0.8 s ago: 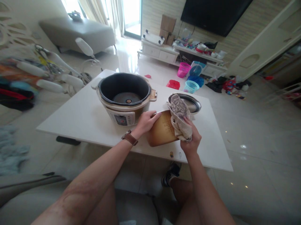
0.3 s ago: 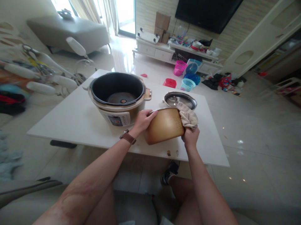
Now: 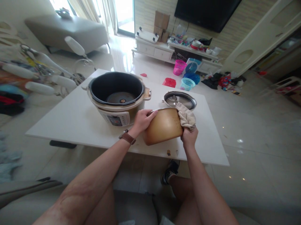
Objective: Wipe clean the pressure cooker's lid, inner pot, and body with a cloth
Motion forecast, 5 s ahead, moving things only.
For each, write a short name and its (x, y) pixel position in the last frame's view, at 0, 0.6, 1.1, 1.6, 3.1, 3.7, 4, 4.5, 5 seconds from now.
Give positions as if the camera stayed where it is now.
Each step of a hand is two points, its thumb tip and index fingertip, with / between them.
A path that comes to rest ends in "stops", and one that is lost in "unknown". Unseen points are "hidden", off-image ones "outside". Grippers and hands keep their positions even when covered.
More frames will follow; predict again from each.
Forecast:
golden inner pot: (163, 126) (160, 128) (163, 126) (159, 128) (158, 128) (163, 126) (164, 126) (156, 129) (164, 126)
beige patterned cloth: (186, 117) (175, 117) (187, 117) (179, 115) (174, 116) (186, 116) (187, 118) (172, 116) (185, 115)
right hand: (183, 123)/(183, 118) (175, 131)/(176, 119) (183, 121)/(183, 117) (176, 128)/(178, 119) (172, 132)/(173, 120) (183, 122)/(183, 117) (184, 121)/(184, 118) (170, 131)/(172, 119) (183, 125)/(184, 118)

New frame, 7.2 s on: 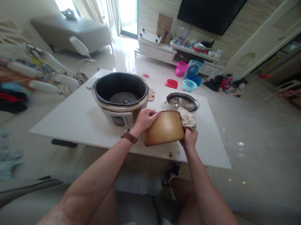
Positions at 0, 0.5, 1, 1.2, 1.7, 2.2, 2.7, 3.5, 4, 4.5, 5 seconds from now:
golden inner pot: (164, 128) (158, 131) (164, 128) (166, 127) (163, 128) (160, 130) (165, 128) (161, 129) (165, 127) (164, 127) (155, 132)
beige patterned cloth: (188, 119) (172, 117) (183, 116) (189, 118) (186, 118) (175, 117) (188, 119) (177, 117) (187, 117) (187, 119) (167, 118)
right hand: (184, 124)/(184, 121) (172, 133)/(172, 121) (181, 127)/(183, 120) (186, 124)/(185, 120) (183, 125)/(183, 120) (174, 132)/(175, 121) (185, 123)/(185, 119) (175, 131)/(176, 119) (185, 126)/(184, 121) (184, 124)/(183, 120) (167, 136)/(166, 123)

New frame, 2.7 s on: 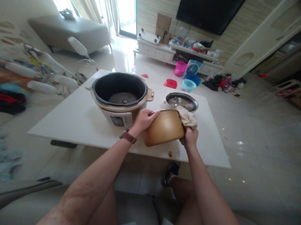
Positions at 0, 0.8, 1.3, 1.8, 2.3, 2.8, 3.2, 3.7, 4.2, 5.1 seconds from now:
golden inner pot: (164, 128) (160, 129) (165, 127) (163, 126) (154, 132) (163, 127) (161, 127) (155, 132) (165, 127) (161, 128)
beige patterned cloth: (188, 119) (176, 116) (186, 117) (186, 118) (166, 118) (186, 117) (185, 117) (169, 117) (184, 116) (180, 116)
right hand: (184, 123)/(184, 119) (174, 131)/(176, 119) (184, 126)/(183, 120) (183, 123)/(182, 119) (166, 136)/(165, 123) (183, 123)/(182, 120) (181, 124)/(181, 119) (167, 134)/(167, 121) (182, 126)/(183, 119) (177, 127)/(178, 119)

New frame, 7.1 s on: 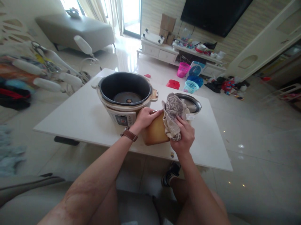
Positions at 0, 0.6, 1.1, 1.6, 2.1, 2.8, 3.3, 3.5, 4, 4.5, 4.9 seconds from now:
beige patterned cloth: (174, 116) (182, 117) (185, 118) (186, 117) (186, 117) (187, 118) (186, 118) (179, 117) (181, 117) (184, 117) (184, 116)
right hand: (171, 131)/(173, 119) (179, 128)/(182, 120) (182, 127)/(184, 121) (183, 127)/(184, 121) (183, 127)/(184, 121) (183, 126)/(184, 120) (182, 127)/(184, 121) (176, 131)/(179, 121) (179, 130)/(181, 120) (180, 128)/(183, 120) (180, 129)/(184, 120)

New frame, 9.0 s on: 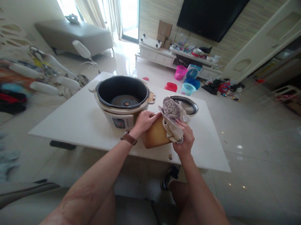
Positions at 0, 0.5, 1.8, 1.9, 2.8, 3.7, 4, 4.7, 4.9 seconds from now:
beige patterned cloth: (173, 119) (182, 120) (185, 122) (184, 121) (185, 122) (174, 119) (179, 120) (185, 125) (184, 129)
right hand: (172, 134)/(173, 123) (179, 130)/(181, 122) (181, 126)/(181, 123) (180, 127)/(180, 122) (182, 127)/(182, 123) (171, 134)/(173, 123) (177, 133)/(179, 124) (181, 130)/(181, 128) (180, 131)/(179, 129)

